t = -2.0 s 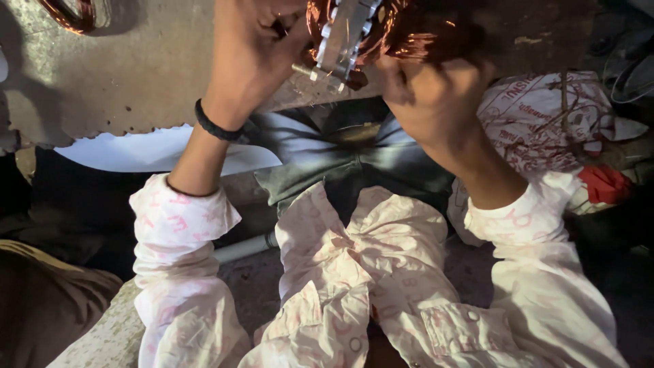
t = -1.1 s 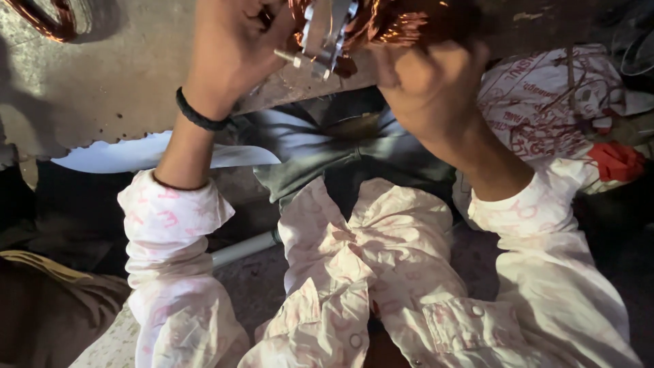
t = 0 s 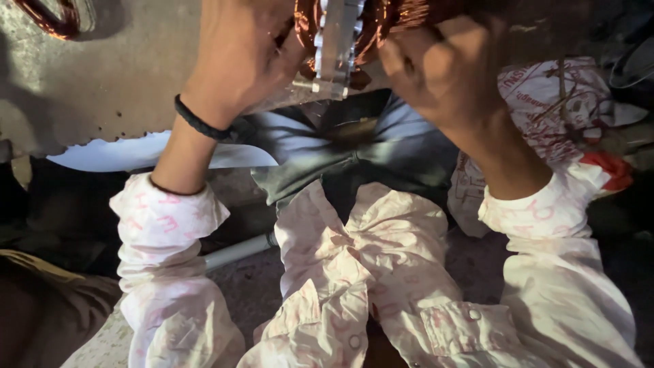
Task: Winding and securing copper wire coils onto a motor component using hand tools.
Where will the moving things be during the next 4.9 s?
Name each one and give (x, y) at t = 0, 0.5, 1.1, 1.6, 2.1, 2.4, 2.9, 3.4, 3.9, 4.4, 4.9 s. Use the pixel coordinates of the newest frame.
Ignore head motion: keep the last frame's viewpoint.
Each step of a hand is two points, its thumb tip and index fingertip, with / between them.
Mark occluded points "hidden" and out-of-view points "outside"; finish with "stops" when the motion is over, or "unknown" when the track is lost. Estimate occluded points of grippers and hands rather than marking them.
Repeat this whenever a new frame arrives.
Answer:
metal motor stator with copper wire coils: (338, 36) (326, 35) (323, 36) (316, 38) (295, 38) (330, 42) (322, 44) (336, 31) (342, 30) (314, 35) (358, 41)
left hand: (291, 39)/(290, 28) (281, 36)/(276, 40) (278, 40)/(270, 41) (274, 38)/(261, 50) (270, 50)/(262, 42) (277, 41)/(276, 46) (280, 42)/(276, 43) (294, 78)/(293, 47) (354, 104)/(319, 46) (346, 107)/(310, 21) (303, 101)/(297, 64)
right hand: (388, 42)/(402, 54) (383, 51)/(391, 54) (397, 41)/(400, 27) (373, 52)/(388, 45) (366, 44)/(382, 46) (380, 48)/(390, 58) (385, 51)/(396, 44) (400, 47)/(394, 37) (368, 38)/outside (520, 5)/outside (474, 74)/(477, 68)

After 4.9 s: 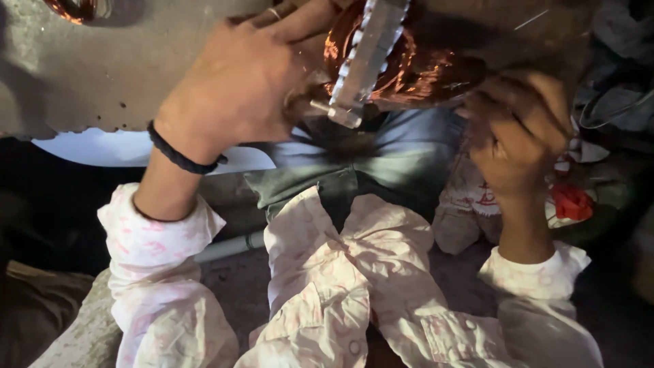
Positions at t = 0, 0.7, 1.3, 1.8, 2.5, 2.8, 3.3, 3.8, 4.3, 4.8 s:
metal motor stator with copper wire coils: (368, 56) (369, 61) (369, 57) (372, 62) (376, 63) (373, 64) (362, 64) (358, 62) (336, 61) (329, 67)
left hand: (308, 105)/(307, 68) (314, 67)/(322, 48) (325, 57)/(328, 34) (322, 62)/(335, 29) (323, 67)/(336, 38) (324, 68)/(336, 41) (308, 73)/(311, 48) (306, 72)/(320, 85) (305, 64)/(317, 75) (298, 69)/(309, 46)
right hand: (467, 102)/(470, 97) (468, 105)/(463, 89) (401, 84)/(413, 99) (386, 82)/(413, 100) (408, 87)/(435, 106) (399, 76)/(419, 93) (348, 135)/(356, 104) (369, 60)/(359, 70) (384, 71)/(397, 23) (366, 94)/(369, 77)

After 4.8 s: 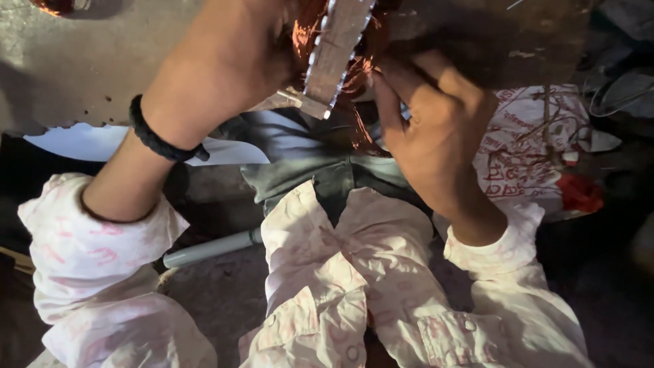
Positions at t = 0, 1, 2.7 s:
left hand: (303, 53)/(315, 27) (292, 58)/(297, 35) (308, 49)/(309, 25)
right hand: (376, 78)/(380, 58) (370, 92)/(384, 75) (374, 80)/(380, 74)

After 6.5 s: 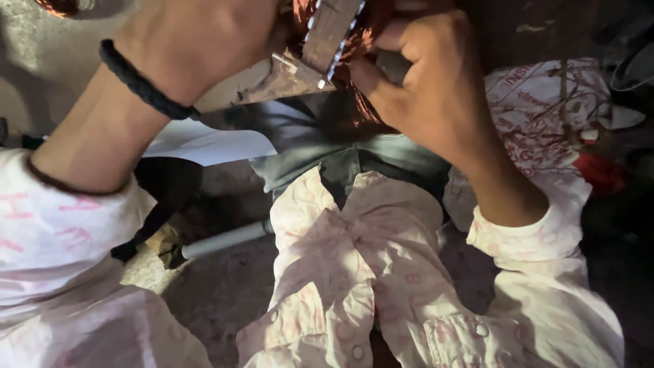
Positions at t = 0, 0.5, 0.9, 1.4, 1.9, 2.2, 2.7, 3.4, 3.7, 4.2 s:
metal motor stator with copper wire coils: (331, 29) (335, 26) (336, 23) (341, 24) (341, 27) (345, 28) (351, 26) (348, 22) (349, 22) (340, 19)
right hand: (360, 70)/(362, 53) (359, 73)/(385, 64) (398, 45)/(405, 42) (400, 51)/(391, 25) (393, 44)/(385, 27) (386, 52)/(381, 26) (383, 56)/(384, 33) (380, 43)/(385, 29) (386, 29)/(398, 16) (375, 32)/(386, 18)

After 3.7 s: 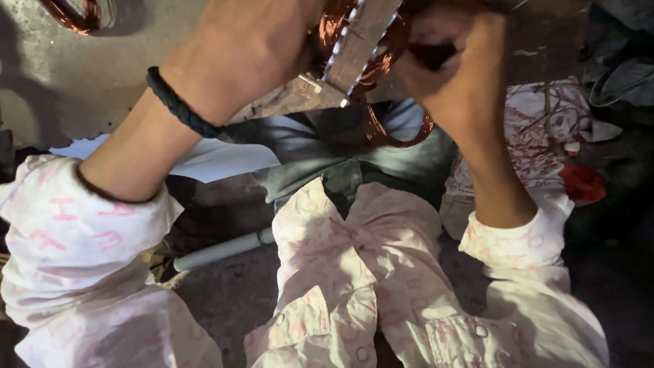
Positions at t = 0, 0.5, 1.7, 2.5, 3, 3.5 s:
metal motor stator with copper wire coils: (362, 43) (354, 41) (327, 70) (343, 65) stops
left hand: (298, 31)/(305, 21) (307, 40)/(313, 15) (318, 52)/(307, 30) (310, 66)/(316, 31) (311, 65)/(314, 37) (319, 62)/(316, 45)
right hand: (396, 50)/(408, 39) (385, 53)/(396, 41) (426, 85)/(443, 57) (438, 36)/(444, 48) (415, 50)/(413, 38) outside/(420, 7)

